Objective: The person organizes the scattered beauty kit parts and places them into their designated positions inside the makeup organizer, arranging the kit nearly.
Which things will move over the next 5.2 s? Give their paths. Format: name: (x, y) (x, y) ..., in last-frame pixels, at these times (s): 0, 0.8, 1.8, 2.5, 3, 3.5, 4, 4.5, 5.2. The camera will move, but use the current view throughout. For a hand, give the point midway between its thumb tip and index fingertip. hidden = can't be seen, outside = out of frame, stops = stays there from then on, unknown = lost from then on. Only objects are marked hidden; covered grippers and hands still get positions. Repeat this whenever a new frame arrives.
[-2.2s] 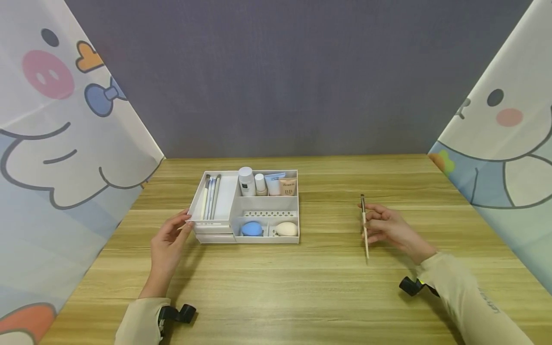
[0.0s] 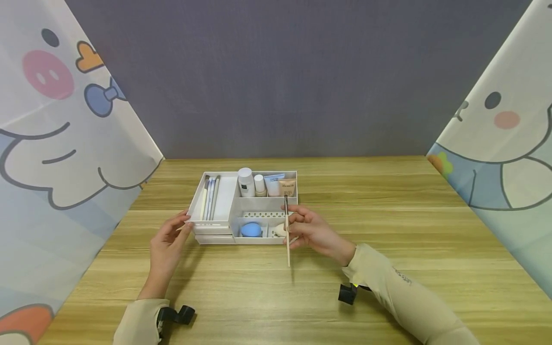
beige makeup brush with dark tip: (287, 230) (257, 231) (236, 207) (231, 183) (224, 185) (222, 189) (218, 193) stops
right hand: (284, 221) (252, 222) (232, 196) (227, 176) (220, 178) (218, 183) (217, 186) (219, 187) (236, 196)

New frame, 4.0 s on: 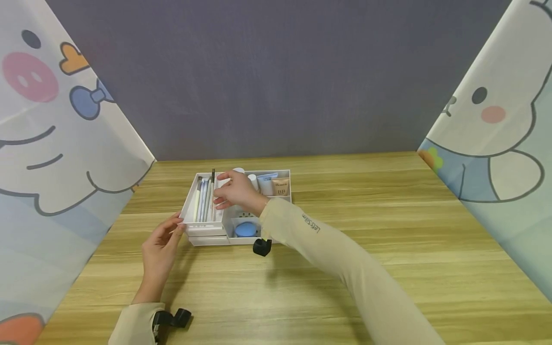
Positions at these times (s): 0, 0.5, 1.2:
right hand: (210, 187) (212, 188) (230, 197)

